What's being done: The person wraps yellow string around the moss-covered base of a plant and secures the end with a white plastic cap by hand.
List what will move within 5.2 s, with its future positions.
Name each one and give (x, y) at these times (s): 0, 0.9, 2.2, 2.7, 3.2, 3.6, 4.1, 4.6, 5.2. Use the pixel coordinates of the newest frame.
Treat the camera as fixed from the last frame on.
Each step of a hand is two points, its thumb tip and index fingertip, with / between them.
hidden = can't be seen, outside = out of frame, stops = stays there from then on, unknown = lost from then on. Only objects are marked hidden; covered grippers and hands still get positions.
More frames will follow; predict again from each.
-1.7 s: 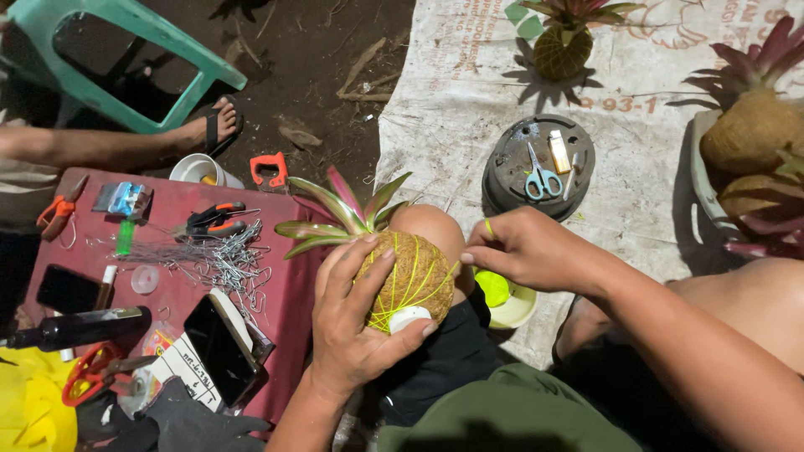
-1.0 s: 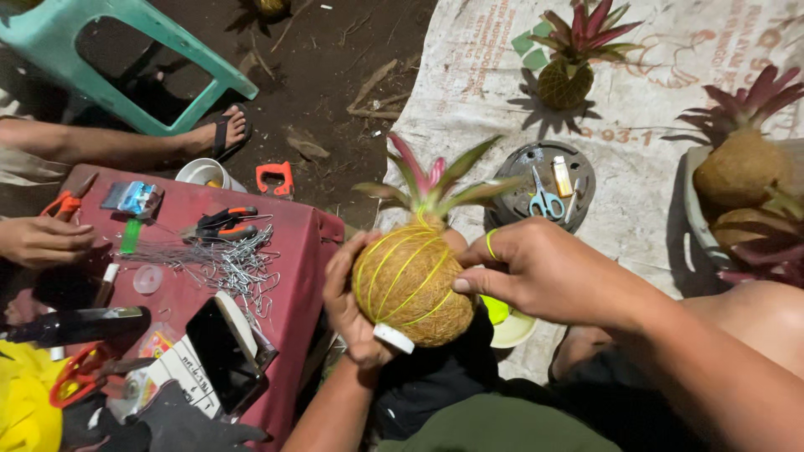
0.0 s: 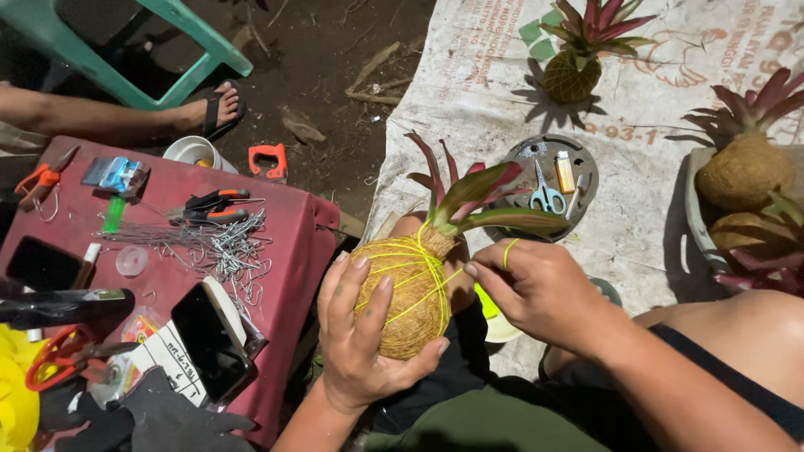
pink-leaved plant with moss ball: (404, 291) (423, 307) (391, 321) (397, 321) (393, 290) (386, 302) (385, 295) (409, 274) (415, 280)
yellow string: (457, 272) (435, 291) (449, 250) (464, 261) (411, 300) (436, 311) (422, 300) (430, 285) (471, 327)
left hand: (443, 335)/(386, 277) (414, 347)/(375, 260) (365, 309)/(370, 289) (366, 288)/(373, 275) (369, 279)/(370, 257) (352, 268)/(367, 251) (333, 255)/(363, 232) (379, 315)/(301, 282) (433, 317)/(409, 254)
right hand: (472, 271)/(477, 267) (462, 299)/(446, 253) (426, 290)/(429, 272) (437, 284)/(449, 296) (419, 305)/(440, 324) (447, 315)/(473, 329) (428, 300)/(451, 317) (438, 286)/(473, 310) (493, 340)/(521, 357)

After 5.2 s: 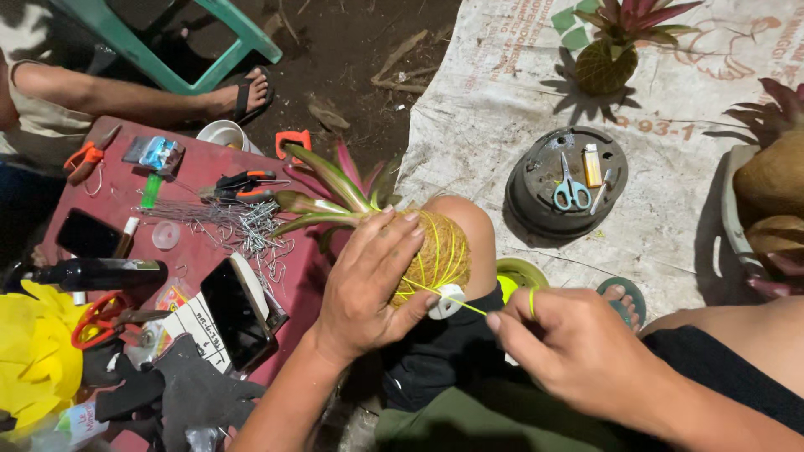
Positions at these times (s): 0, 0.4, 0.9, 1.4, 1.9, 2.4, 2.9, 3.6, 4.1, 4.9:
pink-leaved plant with moss ball: (421, 257) (427, 261) (424, 264) (402, 261) (414, 254) (431, 256) (433, 261) (433, 264) (424, 267) (410, 284)
yellow string: (475, 309) (487, 338) (470, 297) (444, 279) (500, 246) (480, 285) (502, 301) (490, 229) (494, 235) (462, 280)
left hand: (437, 295)/(417, 231) (456, 302)/(418, 222) (435, 301)/(409, 229) (403, 294)/(369, 222) (392, 302)/(361, 218) (453, 300)/(421, 211) (464, 310)/(428, 224) (451, 312)/(413, 226) (342, 274)/(360, 219) (447, 331)/(396, 262)
right hand: (496, 323)/(523, 342) (514, 366)/(546, 379) (482, 297)/(492, 315) (448, 279)/(459, 289) (465, 279)/(462, 241) (503, 289)/(512, 281) (535, 305)/(545, 308) (478, 255)/(462, 233) (465, 275)/(474, 262) (479, 284)/(490, 282)

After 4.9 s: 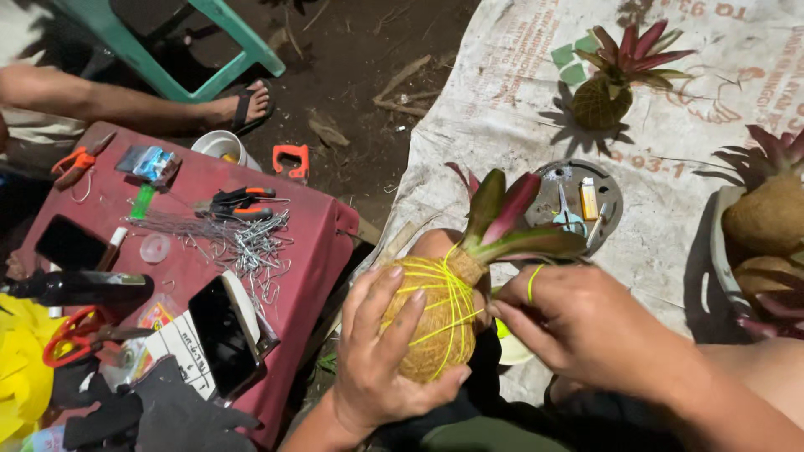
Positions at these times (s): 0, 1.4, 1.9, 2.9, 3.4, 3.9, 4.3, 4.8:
pink-leaved plant with moss ball: (430, 314) (462, 323) (447, 323) (427, 319) (434, 304) (424, 317) (419, 306) (431, 304)
yellow string: (480, 310) (471, 334) (472, 314) (474, 286) (477, 291) (454, 340) (474, 338) (462, 328)
left hand: (465, 364)/(418, 293) (413, 349)/(404, 261) (464, 340)/(471, 292) (393, 298)/(411, 272) (420, 291)/(419, 265) (412, 290)/(410, 259) (387, 274)/(403, 252) (380, 260)/(413, 235)
right hand: (498, 316)/(509, 313) (504, 304)/(491, 271) (513, 309)/(492, 287) (475, 288)/(500, 300) (492, 294)/(503, 313) (463, 346)/(481, 364) (487, 346)/(508, 366) (476, 335)/(487, 353)

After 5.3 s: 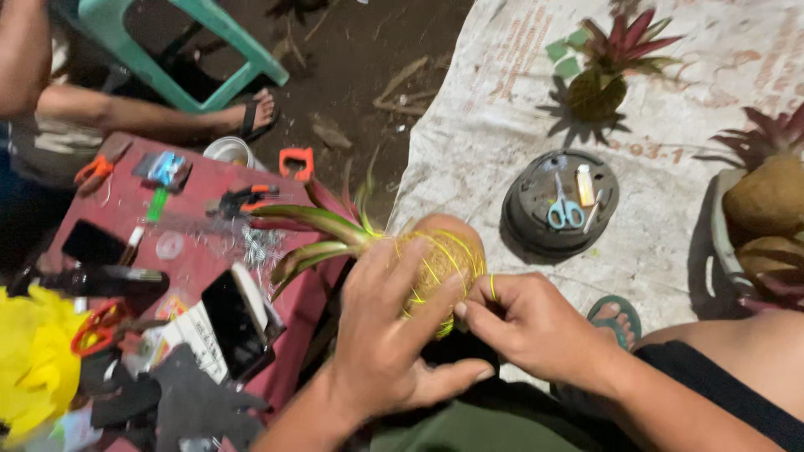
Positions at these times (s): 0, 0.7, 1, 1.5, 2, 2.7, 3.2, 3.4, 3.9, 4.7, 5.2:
pink-leaved plant with moss ball: (430, 274) (432, 290) (431, 291) (428, 294) (443, 287) (455, 287) (445, 293) (434, 295) (431, 296) (416, 297) (421, 300)
yellow string: (487, 289) (492, 328) (483, 317) (496, 274) (520, 283) (510, 323) (491, 291) (492, 264) (491, 265) (453, 302) (469, 288)
left hand: (472, 360)/(432, 272) (442, 375)/(435, 277) (437, 378)/(428, 273) (429, 378)/(410, 268) (463, 350)/(426, 251) (475, 336)/(452, 254) (459, 338)/(434, 260) (440, 345)/(416, 266) (328, 282)/(376, 246) (458, 346)/(403, 278) (450, 353)/(394, 278)
right hand: (463, 308)/(480, 330) (512, 333)/(535, 349) (499, 319)/(521, 335) (475, 295)/(460, 273) (491, 311)/(484, 279) (542, 331)/(556, 333) (505, 287)/(506, 288) (484, 287)/(482, 285) (483, 315)/(512, 326) (470, 308)/(463, 293) (496, 294)/(488, 277)

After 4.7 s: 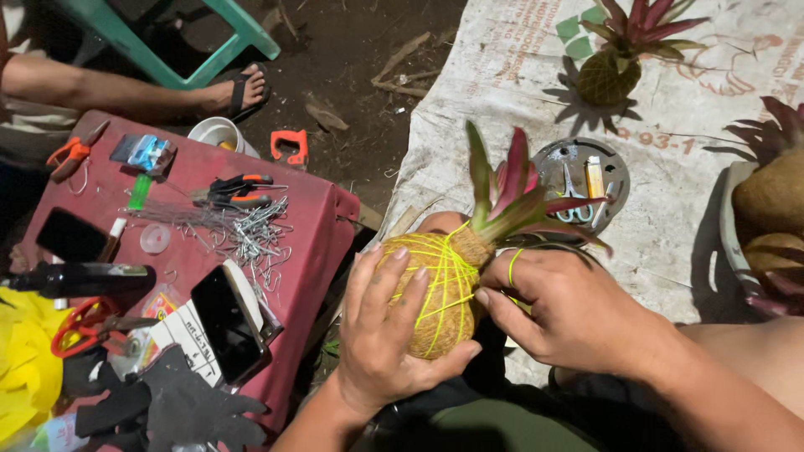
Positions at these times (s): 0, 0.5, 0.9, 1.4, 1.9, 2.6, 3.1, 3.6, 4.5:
pink-leaved plant with moss ball: (430, 291) (436, 295) (435, 294) (441, 316) (427, 308) (417, 309) (411, 311) (406, 305) (469, 295)
yellow string: (470, 296) (479, 278) (442, 267) (435, 314) (522, 236) (451, 278) (464, 300) (452, 302) (534, 302)
left hand: (472, 341)/(418, 272) (466, 350)/(409, 272) (456, 348)/(392, 269) (438, 358)/(414, 269) (422, 305)/(417, 270) (394, 311)/(384, 268) (390, 300)/(389, 257) (360, 287)/(386, 252) (494, 347)/(499, 285)
right hand: (489, 303)/(480, 287) (507, 283)/(500, 266) (475, 268)/(461, 259) (506, 294)/(483, 273) (488, 285)/(504, 266) (457, 280)/(476, 286) (477, 297)/(491, 306) (457, 300)/(471, 312) (520, 337)/(539, 345)

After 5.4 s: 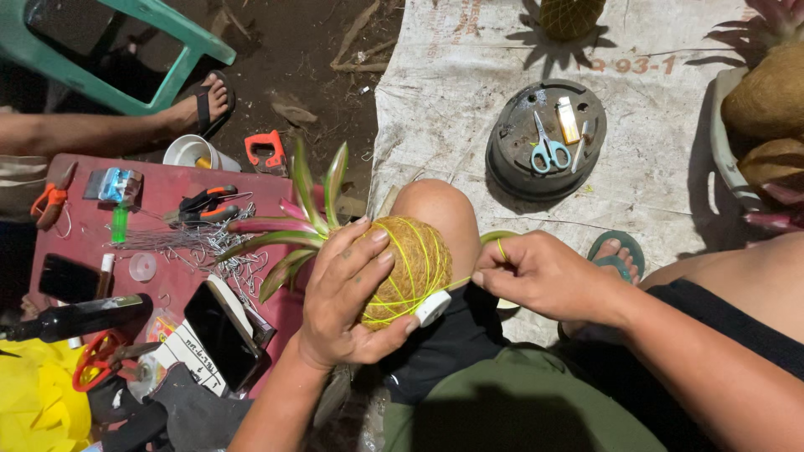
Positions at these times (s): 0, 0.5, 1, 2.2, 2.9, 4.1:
pink-leaved plant with moss ball: (402, 269) (399, 265) (393, 264) (389, 253) (389, 260) (378, 249)
yellow string: (465, 280) (486, 338) (459, 275) (479, 220) (447, 211) (420, 265)
left hand: (415, 316)/(388, 255) (418, 306)/(402, 237) (407, 306)/(387, 238) (433, 297)/(381, 217) (421, 316)/(374, 237) (435, 303)/(374, 248)
right hand: (480, 280)/(486, 289) (534, 365)/(555, 367) (475, 274)/(503, 287) (458, 257)/(461, 237) (443, 230)/(442, 227) (409, 317)/(429, 308)

